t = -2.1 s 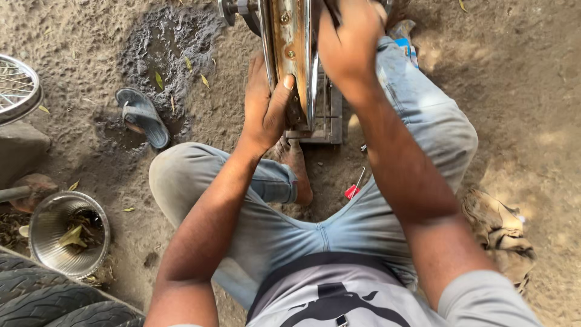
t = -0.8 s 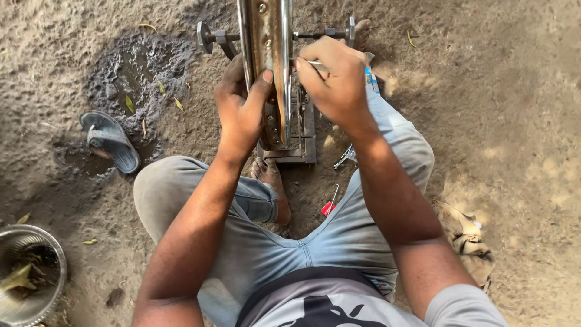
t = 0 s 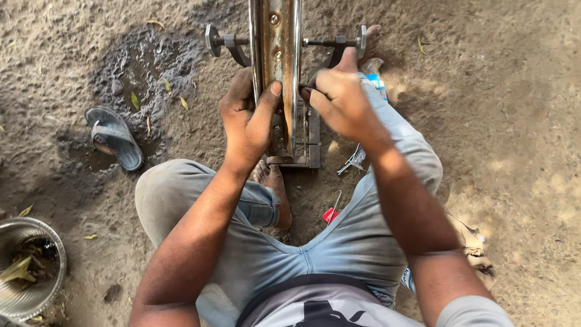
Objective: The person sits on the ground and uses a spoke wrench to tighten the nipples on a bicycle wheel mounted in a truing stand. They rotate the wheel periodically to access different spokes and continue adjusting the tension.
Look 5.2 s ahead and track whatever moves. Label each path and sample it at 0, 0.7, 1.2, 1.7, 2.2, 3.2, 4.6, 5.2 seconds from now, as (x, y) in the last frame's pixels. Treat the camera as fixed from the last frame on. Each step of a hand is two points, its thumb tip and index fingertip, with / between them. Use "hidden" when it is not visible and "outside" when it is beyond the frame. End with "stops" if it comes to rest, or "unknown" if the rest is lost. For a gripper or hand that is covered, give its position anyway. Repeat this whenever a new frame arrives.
chrome spoked wheel with rusty rim: (276, 62) (276, 71) (275, 56) (275, 55) (277, 43) (277, 95) (277, 95) (280, 121)
small flat metal spoke wrench: (307, 88) (308, 68) (311, 76) (315, 88) (334, 154) (360, 143) hidden (373, 114)
left hand: (276, 85)/(273, 79) (274, 89)/(273, 78) (273, 93)/(270, 87) (270, 95)/(262, 82) outside (256, 117)/(256, 100) (235, 130)/(241, 122) (277, 154)/(264, 134)
right hand: (307, 92)/(316, 97) (309, 76)/(319, 71) (303, 83)/(320, 75) (310, 88)/(319, 88) (343, 145)/(341, 159) (367, 142)/(360, 143) (364, 118)/(367, 122) (364, 120)/(368, 122)

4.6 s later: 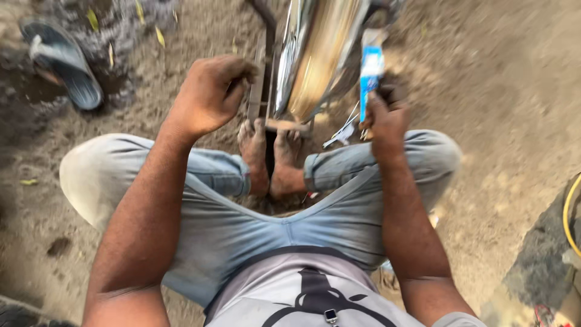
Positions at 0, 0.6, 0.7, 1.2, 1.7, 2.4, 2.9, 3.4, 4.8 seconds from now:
chrome spoked wheel with rusty rim: (318, 53) (314, 81) (313, 81) (321, 82) (321, 83) (319, 85) (324, 83) hidden (293, 86)
left hand: (245, 82)/(253, 74) (297, 118)/(287, 92) (293, 117)/(286, 93) (298, 120)/(285, 102) (300, 123)/(283, 104) (294, 118)/(289, 110) (301, 101)/(294, 83) unknown

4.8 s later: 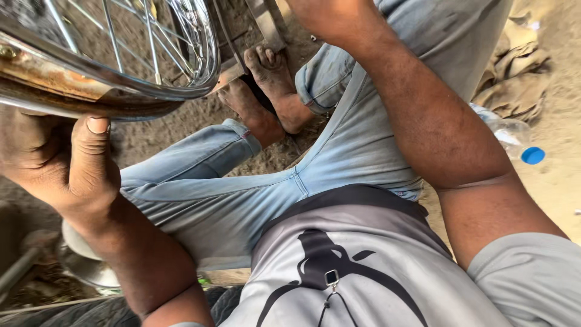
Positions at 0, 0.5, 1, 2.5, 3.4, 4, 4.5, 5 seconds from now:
chrome spoked wheel with rusty rim: (113, 56) (84, 47) outside outside outside outside outside outside
small flat metal spoke wrench: hidden (249, 12) outside hidden outside outside outside outside
left hand: (71, 105)/(60, 92) (67, 70)/(20, 40) (18, 37)/(21, 11) (8, 12)/outside outside outside outside outside

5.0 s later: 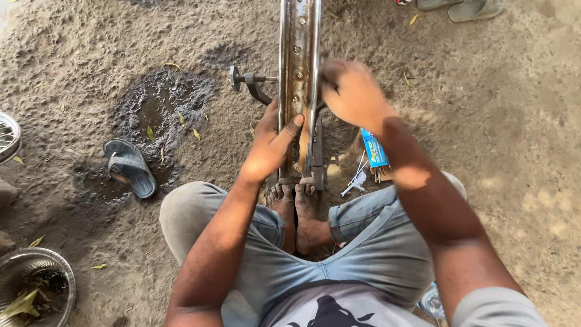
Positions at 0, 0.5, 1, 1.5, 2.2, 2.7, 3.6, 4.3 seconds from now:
chrome spoked wheel with rusty rim: (299, 82) (298, 87) (297, 78) (297, 64) (300, 90) (300, 90) (302, 95) (303, 83)
small flat metal spoke wrench: (325, 129) (327, 123) (319, 114) (340, 135) (361, 155) (405, 150) (356, 160) (353, 160)
left hand: (300, 117)/(302, 104) (299, 116)/(301, 110) (296, 119)/(299, 110) (302, 55)/(293, 33) (245, 159)/(240, 135) (261, 110)/(254, 89) (278, 134)/(276, 121) (294, 155)/(280, 137)
right hand: (319, 80)/(315, 74) (314, 124)/(326, 122) (317, 123)/(320, 114) (355, 171)/(360, 166) (366, 163)/(361, 161) (415, 157)/(412, 140) (354, 171)/(350, 168) (353, 171)/(348, 168)

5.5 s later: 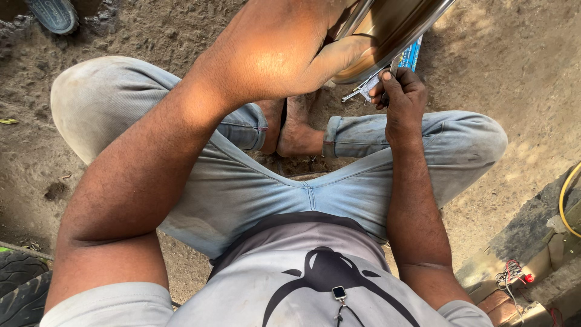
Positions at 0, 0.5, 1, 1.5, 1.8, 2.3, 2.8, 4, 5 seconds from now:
chrome spoked wheel with rusty rim: (392, 32) (395, 29) (385, 38) (350, 37) (351, 37) (351, 39) (352, 38) (343, 39) (359, 21)
small flat metal spoke wrench: (394, 67) (392, 69) (386, 72) (363, 61) (361, 59) (357, 60) (358, 60) (359, 60) (353, 56)
left hand: (356, 50)/outside (354, 49)/outside (357, 55)/(352, 10) (337, 73)/(339, 33) (329, 76)/(346, 17) (334, 80)/(349, 33) (339, 76)/(340, 56) (339, 73)/(345, 62) (355, 48)/(358, 4)
right hand: (385, 73)/(383, 79) (384, 73)/(382, 79) (384, 77)/(380, 72) (353, 58)/(347, 68) (348, 51)/(344, 69) (343, 54)/(342, 54) (335, 63)/(343, 68) (337, 60)/(345, 70) (331, 59)/(342, 69)

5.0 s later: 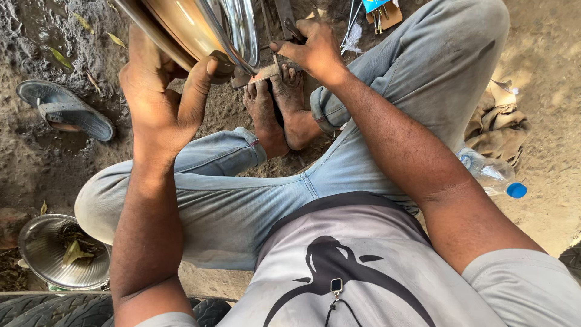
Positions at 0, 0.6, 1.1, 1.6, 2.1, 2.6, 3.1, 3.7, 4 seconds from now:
chrome spoked wheel with rusty rim: (195, 33) (196, 40) (197, 38) (191, 33) (179, 22) outside outside outside outside
small flat metal spoke wrench: (294, 30) (295, 30) (293, 30) (289, 32) (287, 34) hidden hidden outside hidden
left hand: (211, 56)/(176, 24) (202, 56)/(169, 24) (228, 79)/(228, 70) (237, 82)/(239, 72) (219, 70)/(216, 59) outside outside outside outside
right hand: (275, 47)/(293, 48) (276, 48)/(297, 49) (274, 45)/(292, 46) (269, 45)/(286, 36) (270, 46)/(291, 43) (278, 16)/(276, 6) outside outside outside

